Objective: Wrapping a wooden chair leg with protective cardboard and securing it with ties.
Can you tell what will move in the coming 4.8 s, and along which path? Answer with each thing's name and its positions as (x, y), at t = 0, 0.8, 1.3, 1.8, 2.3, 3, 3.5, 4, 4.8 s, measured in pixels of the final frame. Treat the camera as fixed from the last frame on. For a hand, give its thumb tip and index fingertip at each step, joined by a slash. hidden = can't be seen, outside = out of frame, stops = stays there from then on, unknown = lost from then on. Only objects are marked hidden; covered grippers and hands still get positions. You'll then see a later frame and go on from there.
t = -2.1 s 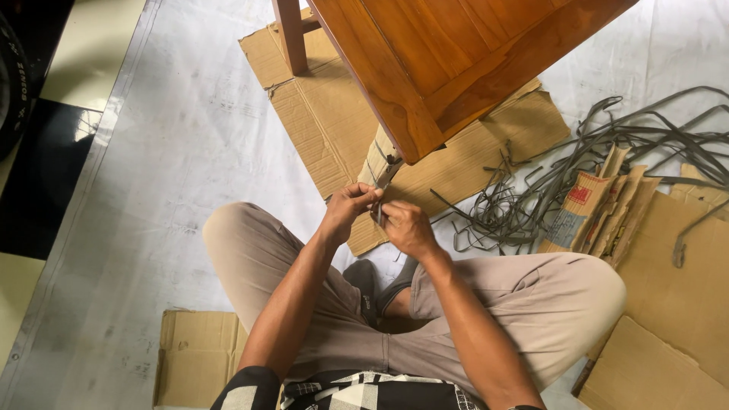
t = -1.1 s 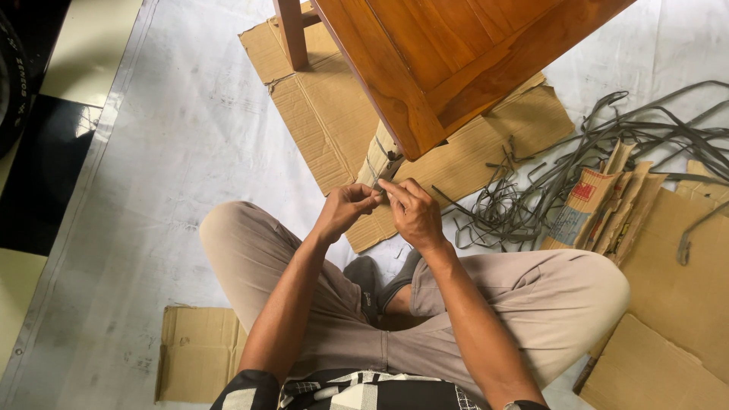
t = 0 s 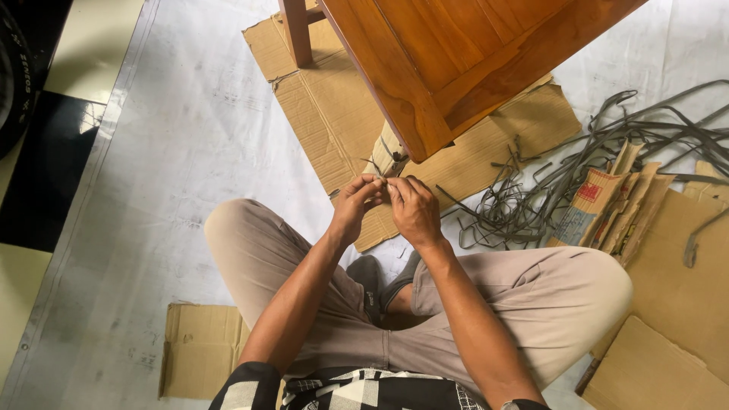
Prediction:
left hand: (381, 181)/(384, 181) (376, 187)/(373, 192) (370, 170)/(365, 176) (367, 174)/(371, 170) (379, 193)/(376, 192) (387, 179)/(384, 181) (383, 175)/(384, 182) (387, 174)/(386, 181) (381, 188)/(382, 177)
right hand: (388, 186)/(387, 183) (395, 184)/(399, 181) (411, 173)/(414, 177) (408, 182)/(406, 179) (389, 188)/(379, 180) (388, 187)/(384, 185) (388, 185)/(394, 181) (387, 185)/(384, 182) (391, 188)/(383, 183)

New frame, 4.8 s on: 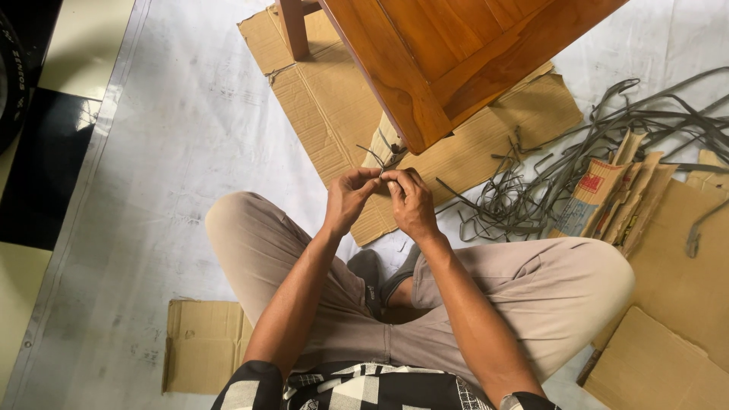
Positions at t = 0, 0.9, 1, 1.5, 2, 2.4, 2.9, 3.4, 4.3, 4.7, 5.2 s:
short black rubber tie: hidden hidden hidden hidden hidden hidden hidden (491, 200) (527, 174) (420, 216) (406, 196)
left hand: (380, 182)/(381, 171) (373, 167)/(371, 162) (375, 166)/(373, 161) (378, 166)/(378, 162) (380, 167)/(379, 162) (385, 180)/(374, 173) (409, 233)/(406, 230) (402, 236)/(400, 231) (415, 225)/(418, 220) (420, 202)/(415, 209) (419, 211)/(417, 211)
right hand: (390, 182)/(382, 177) (389, 184)/(393, 183) (389, 184)/(391, 185) (379, 188)/(384, 190) (378, 194)/(383, 199) (390, 203)/(392, 204) (467, 200)/(464, 202) (491, 204)/(488, 201) (530, 172)/(530, 170) (423, 215)/(424, 211) (420, 217)/(419, 196)

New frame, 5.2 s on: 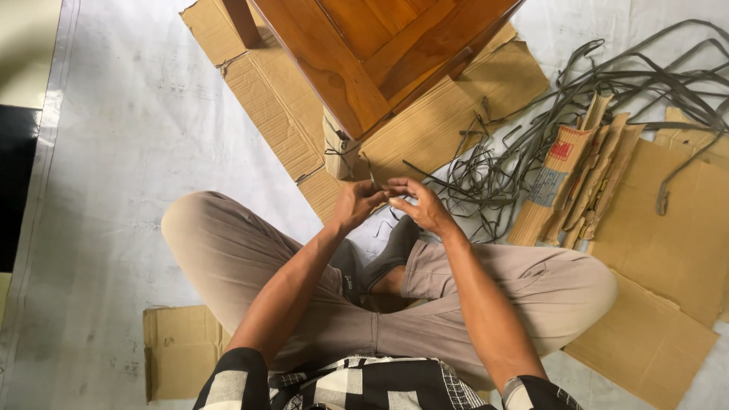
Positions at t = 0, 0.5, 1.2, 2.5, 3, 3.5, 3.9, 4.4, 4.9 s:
short black rubber tie: (374, 182) (380, 176) (355, 156) (349, 195) (352, 193) (351, 191) (348, 190) (345, 187) (346, 181)
left hand: (388, 196)/(386, 197) (346, 170)/(350, 174) (318, 125)/(333, 124) (347, 185)/(344, 182) (357, 185)/(353, 184) (357, 190)/(354, 186) (349, 192)/(350, 183) (343, 198)/(345, 194) (340, 174)/(342, 180)
right hand: (390, 202)/(388, 181) (406, 179)/(409, 184) (374, 130)/(375, 137) (352, 198)/(348, 196) (352, 205)/(350, 204) (350, 182)/(354, 179) (351, 181)/(353, 180) (348, 183)/(348, 184) (349, 185)/(348, 183)

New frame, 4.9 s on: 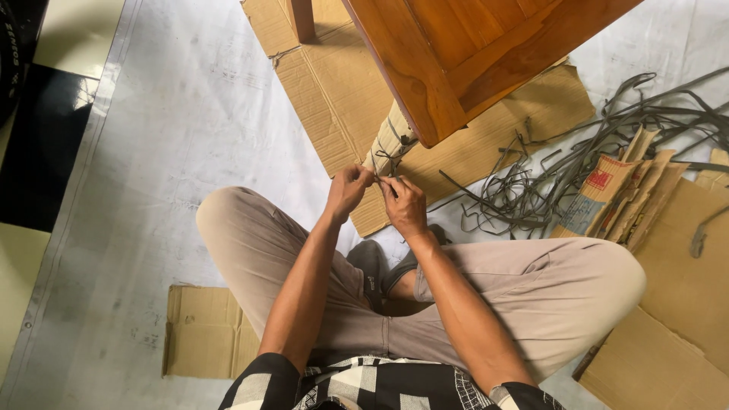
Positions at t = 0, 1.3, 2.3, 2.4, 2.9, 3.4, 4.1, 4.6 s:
left hand: (372, 171)/(373, 178) (369, 182)/(364, 186) (364, 161)/(358, 166) (361, 164)/(355, 168) (374, 193)/(372, 193) (379, 173)/(375, 177) (382, 180)/(380, 179) (373, 183)/(380, 175)
right hand: (382, 183)/(380, 180) (388, 183)/(388, 176) (400, 183)/(397, 178) (394, 187)/(390, 184) (382, 184)/(373, 174) (383, 182)/(381, 180) (384, 176)/(382, 179) (381, 183)/(382, 177)

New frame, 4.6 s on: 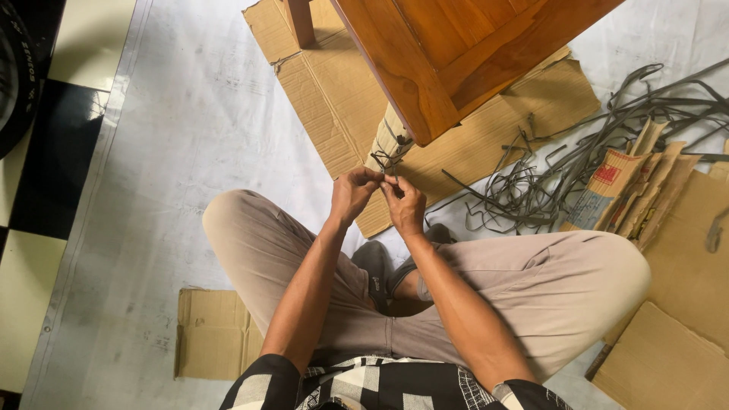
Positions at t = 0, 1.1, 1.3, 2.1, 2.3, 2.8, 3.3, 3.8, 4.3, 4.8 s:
tangle of black rubber strips: (573, 156) (573, 156) (573, 156) (573, 156) (573, 156) (573, 156) (573, 156) (572, 142) (573, 138) (579, 142)
left hand: (376, 185)/(382, 177) (375, 170)/(376, 165) (375, 168)/(377, 163) (381, 169)/(382, 164) (382, 169)/(383, 165) (392, 180)/(387, 177) (409, 218)/(406, 213) (409, 198)/(408, 197) (427, 216)/(426, 210) (436, 222)/(435, 216)
right hand: (384, 184)/(384, 179) (385, 189)/(387, 189) (387, 189)/(388, 191) (382, 198)/(384, 198) (383, 199)/(383, 199) (395, 202)/(396, 198) (435, 208)/(435, 201) (418, 205)/(414, 206) (534, 259)/(536, 255) (489, 201)/(488, 193)

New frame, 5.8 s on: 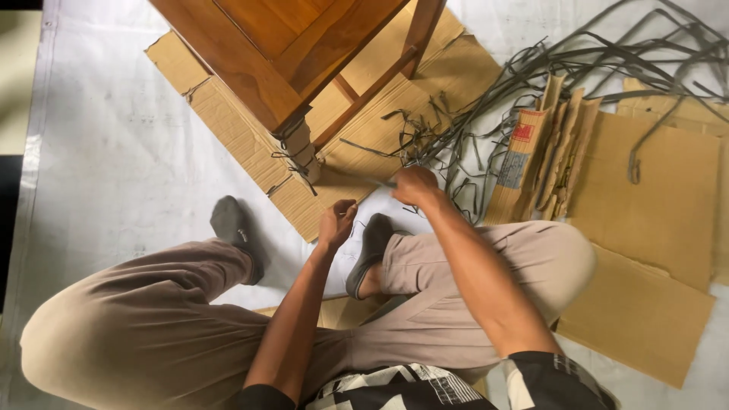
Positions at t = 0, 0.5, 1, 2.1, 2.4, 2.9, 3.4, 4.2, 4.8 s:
short black rubber tie: hidden hidden (427, 138) (348, 212) (329, 198) (327, 155) (332, 156) (308, 158) (325, 178)
tangle of black rubber strips: (490, 112) (506, 103) stops
left hand: (354, 206)/(353, 203) (362, 198)/(363, 199) (360, 199)/(359, 199) (327, 192)/(330, 196) (318, 186)/(323, 190) (281, 146)/(285, 149) (293, 119)/(307, 127) (291, 163)/(291, 166) (325, 179)/(324, 181)
right hand: (394, 196)/(401, 191) (429, 167)/(438, 163) (421, 156)/(420, 142) (370, 229)/(366, 222) (333, 203)/(334, 201) (366, 147)/(372, 152) (349, 154)/(348, 157) (341, 159)/(345, 164) (328, 188)/(331, 190)

